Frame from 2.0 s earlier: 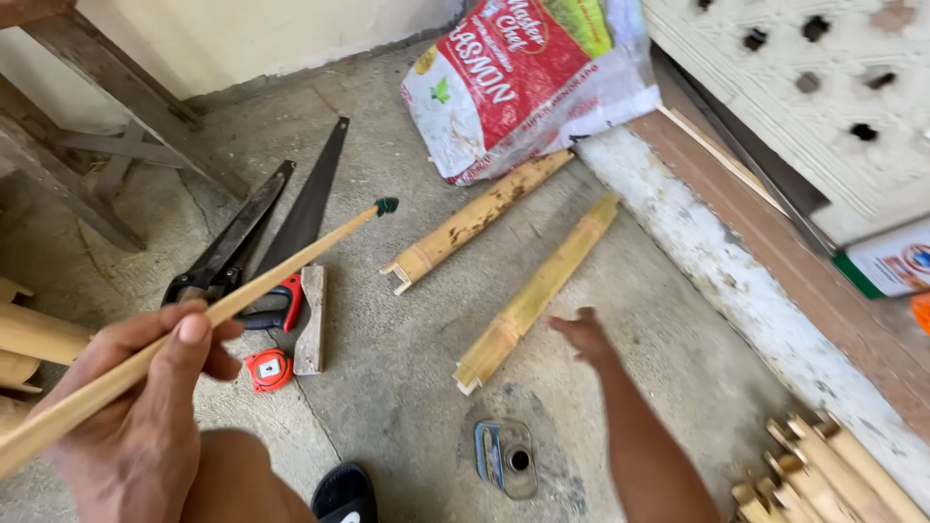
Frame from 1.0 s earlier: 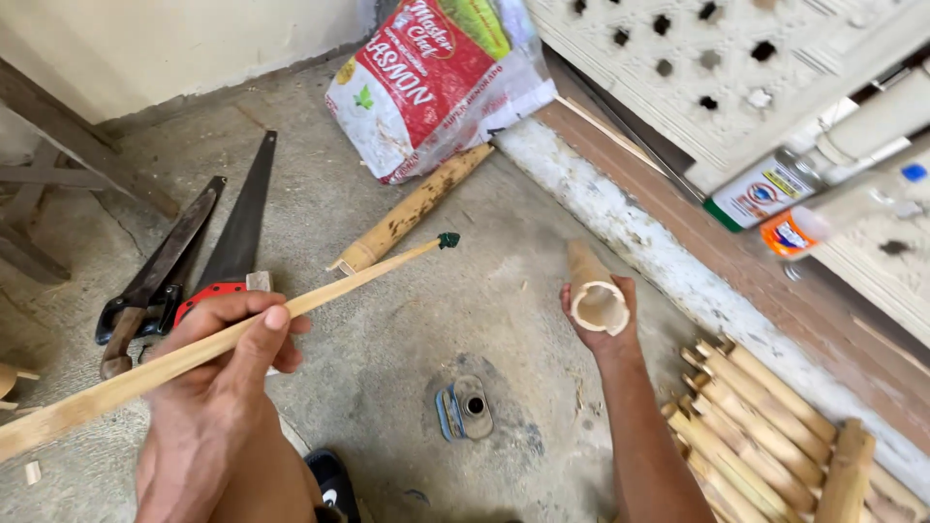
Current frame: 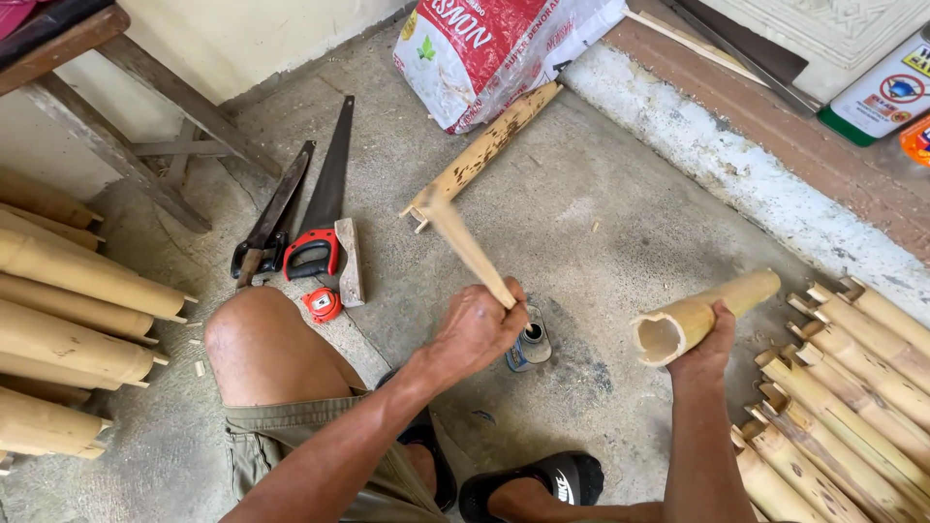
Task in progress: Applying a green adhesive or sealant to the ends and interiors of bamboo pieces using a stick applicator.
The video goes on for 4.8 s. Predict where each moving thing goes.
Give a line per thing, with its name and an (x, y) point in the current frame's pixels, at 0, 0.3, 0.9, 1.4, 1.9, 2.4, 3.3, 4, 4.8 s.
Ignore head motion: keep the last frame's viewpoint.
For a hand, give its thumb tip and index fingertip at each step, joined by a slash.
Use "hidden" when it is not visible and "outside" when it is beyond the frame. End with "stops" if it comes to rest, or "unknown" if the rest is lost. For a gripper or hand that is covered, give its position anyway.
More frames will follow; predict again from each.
long bamboo stick with green swab tip: (487, 273) (509, 279) (423, 310) (381, 330) (326, 333) (566, 402) (574, 412) (576, 392) (387, 303)
greenish-yellow notched bamboo tube: (706, 311) (704, 314) (698, 319) (689, 316) (687, 317) (703, 327) (712, 329) (702, 328) (708, 340)
left hand: (513, 308)/(517, 315) (524, 314)/(524, 315) (491, 319)/(490, 321) (455, 326)/(459, 328) (404, 319)/(410, 320) (600, 373)/(604, 373) (613, 370)/(602, 374) (604, 362)/(605, 370) (489, 314)/(500, 316)
right hand: (719, 302)/(693, 298) (715, 304)/(686, 305) (705, 306)/(679, 306) (697, 303)/(676, 309) (702, 301)/(675, 305) (728, 303)/(692, 304) (748, 324)/(706, 315) (732, 316)/(702, 304) (744, 320)/(716, 311)

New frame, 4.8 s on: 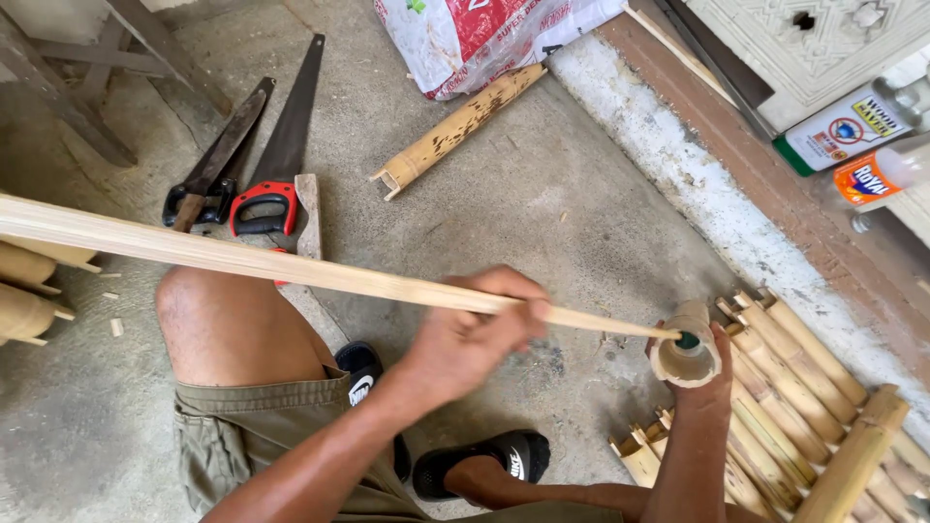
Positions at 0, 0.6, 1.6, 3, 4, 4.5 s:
long bamboo stick with green swab tip: (421, 292) (440, 299) (400, 302) (446, 229) (418, 238) (404, 249)
greenish-yellow notched bamboo tube: (687, 341) (693, 332) (688, 326) (705, 340) stops
left hand: (537, 313)/(548, 316) (506, 308)/(507, 309) (475, 307)/(478, 310) (539, 256)/(543, 258) (493, 254)/(501, 254) (476, 262)/(484, 263)
right hand: (722, 325)/(695, 314) (727, 326)/(700, 310) (717, 319)/(689, 305) (741, 336)/(716, 316) stops

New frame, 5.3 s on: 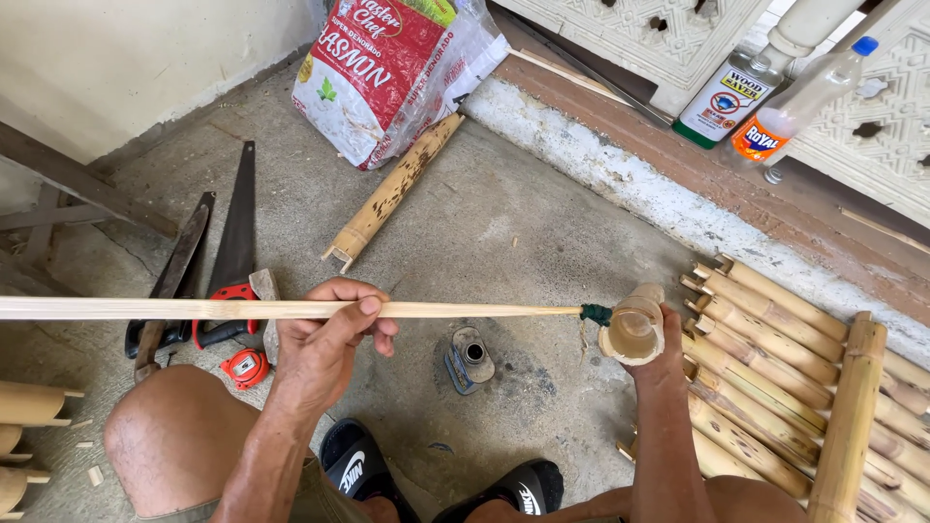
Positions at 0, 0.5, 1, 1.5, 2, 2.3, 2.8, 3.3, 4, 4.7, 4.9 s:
long bamboo stick with green swab tip: (291, 309) (320, 332) (321, 329) (308, 335) (423, 351) (429, 347) (411, 347) (438, 374) (419, 394) (432, 386) (422, 382)
greenish-yellow notched bamboo tube: (636, 321) (626, 317) (616, 316) (605, 296) (583, 268) (581, 267) (584, 268) (585, 267) stops
left hand: (370, 304)/(380, 304) (402, 329)/(410, 325) (406, 324)/(414, 320) (354, 323)/(364, 306) (437, 352)/(430, 338) (443, 341)/(438, 331) (425, 352)/(416, 343) (453, 372)/(449, 359) (425, 402)/(420, 393) (439, 393)/(430, 386) (425, 392)/(416, 387)
right hand: (662, 308)/(639, 298) (652, 305)/(624, 298) (644, 303)/(616, 298) (628, 277)/(599, 279) (589, 248)/(567, 259) (586, 244)/(566, 265) (590, 243)/(568, 262) (593, 245)/(570, 264) (596, 246)/(573, 264) stops

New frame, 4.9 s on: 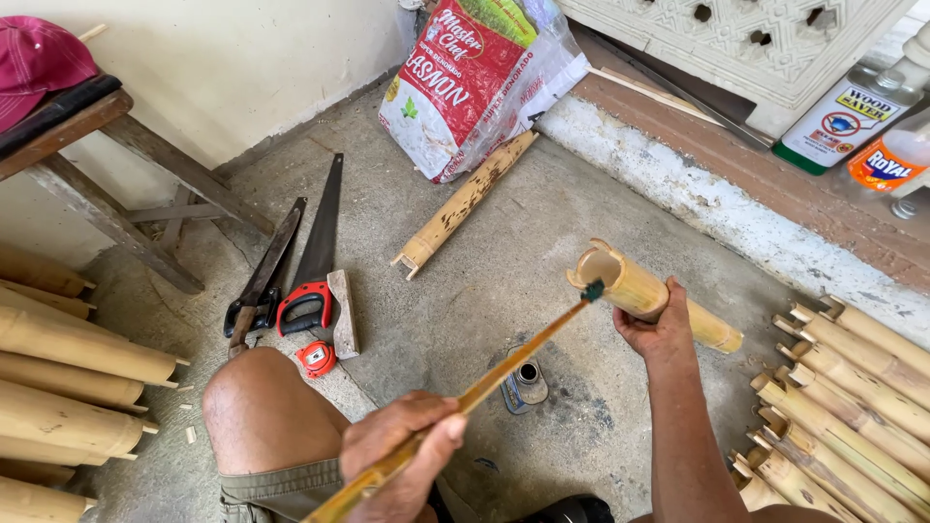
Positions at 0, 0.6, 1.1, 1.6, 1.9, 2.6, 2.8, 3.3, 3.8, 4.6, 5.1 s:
long bamboo stick with green swab tip: (458, 410) (440, 404) (452, 399) (405, 407) (432, 435) (551, 439) (556, 446) (533, 449) (507, 449) (430, 418) (421, 454)
greenish-yellow notched bamboo tube: (658, 299) (648, 299) (651, 300) (655, 311) (670, 335) (669, 342) (675, 338) (692, 338) (695, 342) (663, 354) (650, 348)
left hand: (459, 421)/(452, 414) (441, 406)/(437, 397) (459, 403)/(453, 395) (409, 403)/(413, 394) (454, 426)/(450, 417) (558, 441)/(566, 420) (565, 447)/(576, 437) (576, 433)/(579, 426) (579, 413)/(579, 419) (541, 416)/(542, 423) (490, 429)/(485, 435)
right hand: (671, 279)/(644, 293) (657, 282)/(632, 298) (660, 282)/(632, 298) (676, 303)/(650, 299) (697, 313)/(667, 300) (696, 321)/(664, 311) (702, 320)/(667, 309) (729, 326)/(674, 315) (712, 321)/(666, 316) (684, 334)/(649, 324) (676, 324)/(643, 323)

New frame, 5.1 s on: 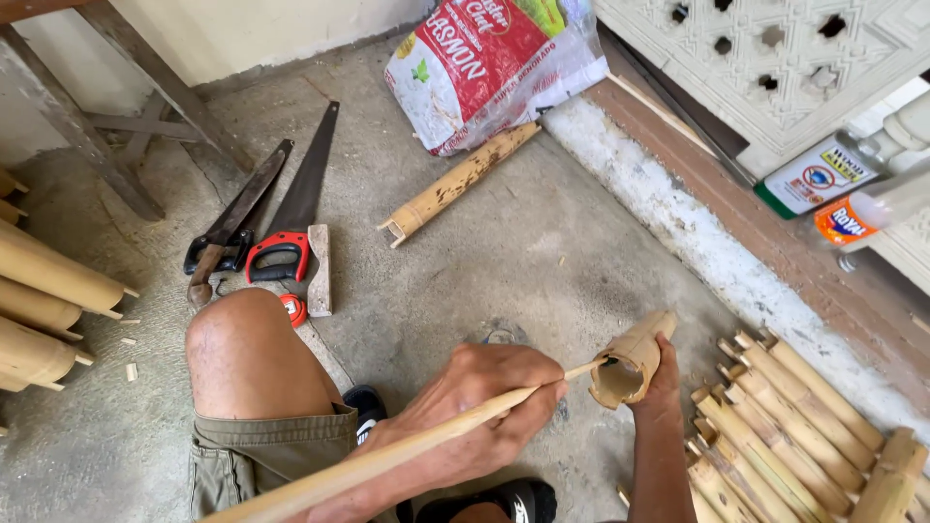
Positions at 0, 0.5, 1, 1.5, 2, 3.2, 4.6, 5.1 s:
long bamboo stick with green swab tip: (472, 418) (318, 325) (365, 342) (400, 362) (424, 339) (418, 354) (406, 348) (432, 348)
greenish-yellow notched bamboo tube: (634, 357) (778, 335) (777, 274) (753, 310) (691, 347) (689, 345) (657, 331) (656, 332)
left hand: (546, 403)/(538, 408) (366, 321)/(373, 310) (432, 329)/(433, 332) (471, 352)/(467, 356) (493, 330)/(487, 332) (489, 335)/(484, 340) (483, 332)/(477, 335) (502, 334)/(496, 336)
right hand: (663, 338)/(630, 333) (773, 324)/(796, 319) (733, 279)/(812, 253) (712, 324)/(768, 299) (680, 369)/(694, 318) (672, 372)/(682, 322) (646, 353)/(660, 302) (648, 353)/(659, 303)

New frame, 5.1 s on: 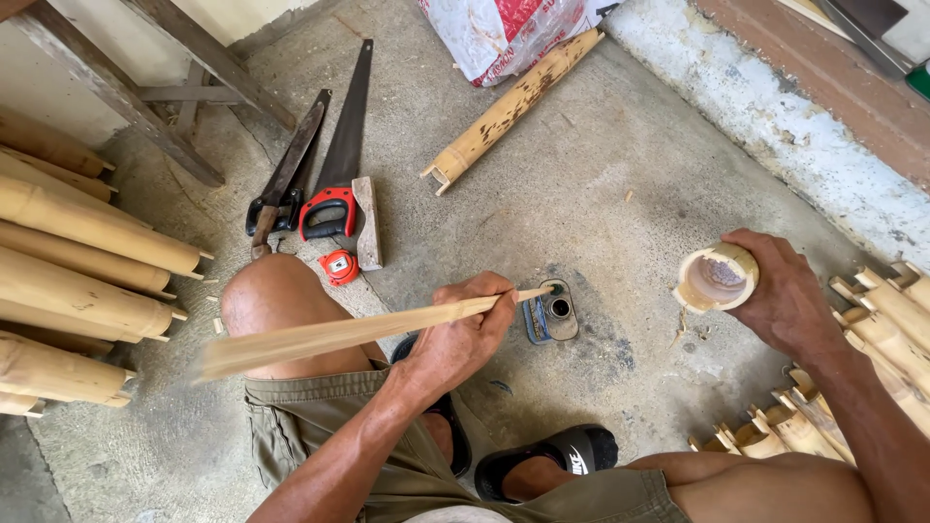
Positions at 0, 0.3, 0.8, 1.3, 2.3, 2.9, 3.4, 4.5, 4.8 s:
long bamboo stick with green swab tip: (433, 315) (449, 328) (459, 313) (389, 313) (622, 386) (523, 296) (576, 320) (591, 384) (576, 395)
greenish-yellow notched bamboo tube: (719, 276) (718, 279) (710, 276) (713, 273) (720, 277) (739, 283) (727, 296) (720, 272) (720, 270)
left hand: (512, 296)/(507, 298) (522, 308)/(517, 314) (528, 305)/(523, 310) (464, 306)/(466, 311) (642, 356)/(646, 352) (635, 299)/(645, 302) (648, 317)/(647, 324) (617, 354)/(631, 348) (616, 373)/(616, 367)
right hand: (707, 301)/(725, 240) (704, 302)/(724, 242) (695, 306)/(720, 241) (692, 299)/(719, 237) (699, 299)/(722, 239) (715, 304)/(739, 247) (705, 323)/(725, 265) (695, 295)/(735, 235) (695, 294)/(735, 235)

